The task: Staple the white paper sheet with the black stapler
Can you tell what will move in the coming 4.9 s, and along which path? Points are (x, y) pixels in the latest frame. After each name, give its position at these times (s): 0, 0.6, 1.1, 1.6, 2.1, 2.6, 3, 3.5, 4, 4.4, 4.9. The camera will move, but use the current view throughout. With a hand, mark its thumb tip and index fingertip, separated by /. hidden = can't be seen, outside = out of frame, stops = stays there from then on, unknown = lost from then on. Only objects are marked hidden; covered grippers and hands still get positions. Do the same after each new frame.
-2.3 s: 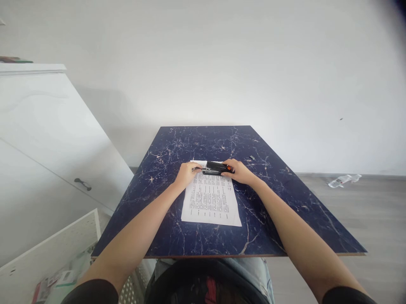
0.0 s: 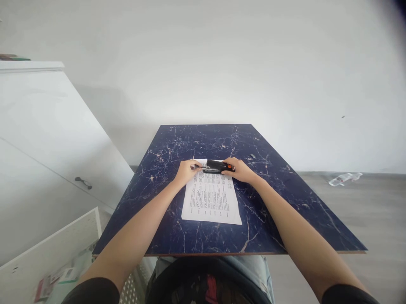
black stapler: (218, 166) (219, 167) (220, 167) (220, 167) (218, 167) (218, 167) (236, 158) (237, 160) (233, 163) (232, 163) (236, 163)
white printed paper sheet: (211, 193) (211, 193) (211, 193) (211, 193) (211, 193) (212, 193) (209, 200) (213, 203) (215, 202) (213, 204) (212, 206)
left hand: (201, 169)/(202, 167) (197, 164)/(196, 164) (205, 168)/(204, 167) (206, 168)/(205, 168) (193, 166)/(196, 165) (195, 168)/(197, 165) (193, 172)/(200, 164) (199, 173)/(200, 168) (198, 168)/(204, 169) (198, 170)/(205, 172) (197, 172)/(205, 174)
right hand: (223, 172)/(221, 165) (226, 176)/(223, 161) (227, 176)/(226, 160) (227, 175)/(225, 161) (222, 171)/(220, 162) (221, 172)/(219, 165) (238, 163)/(238, 158) (240, 164)/(239, 159) (236, 167)/(234, 162) stops

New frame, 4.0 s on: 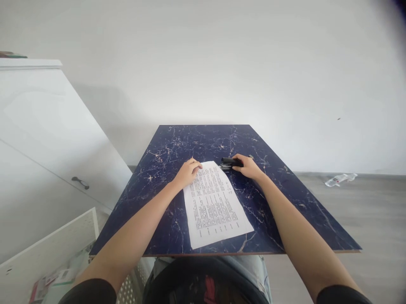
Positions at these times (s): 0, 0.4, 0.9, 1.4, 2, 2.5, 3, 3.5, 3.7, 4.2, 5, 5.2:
black stapler: (232, 164) (231, 164) (234, 164) (231, 165) (228, 165) (223, 163) (220, 164) (223, 164) (224, 164) (227, 165) (210, 167) (210, 167)
right hand: (234, 167)/(233, 162) (234, 167)/(233, 162) (236, 168)/(235, 163) (234, 169)/(233, 164) (231, 160)/(229, 162) (223, 159)/(221, 165) (221, 161)/(221, 167) (219, 163)/(218, 168) (219, 163)/(219, 167) (223, 165)/(223, 164) (209, 168)/(205, 161) (209, 169)/(205, 161)

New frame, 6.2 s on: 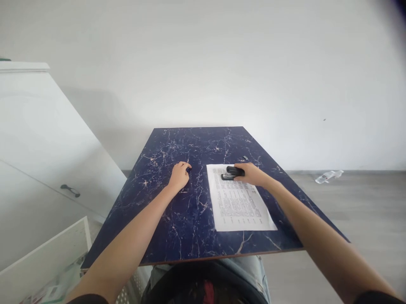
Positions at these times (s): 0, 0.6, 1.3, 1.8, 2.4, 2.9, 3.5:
black stapler: (233, 173) (260, 176) stops
white printed paper sheet: (238, 197) (264, 201) stops
left hand: (184, 173)/(192, 168) (188, 169)/(191, 171) (193, 179)/(194, 181) (189, 193)/(183, 191) stops
right hand: (237, 178)/(235, 173) (236, 159)/(238, 154) (194, 164)/(193, 173) (186, 169)/(197, 177) stops

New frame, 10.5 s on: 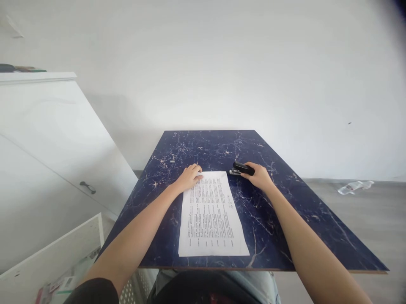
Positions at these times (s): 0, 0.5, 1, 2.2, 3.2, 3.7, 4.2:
black stapler: (242, 171) (238, 172) (235, 173) (232, 173) (231, 173) (228, 172) (231, 172)
right hand: (242, 173)/(242, 168) (238, 175)/(237, 170) (235, 176)/(233, 169) (232, 175)/(230, 170) (229, 176)/(228, 165) (231, 168)/(226, 167) (229, 171)/(226, 167)

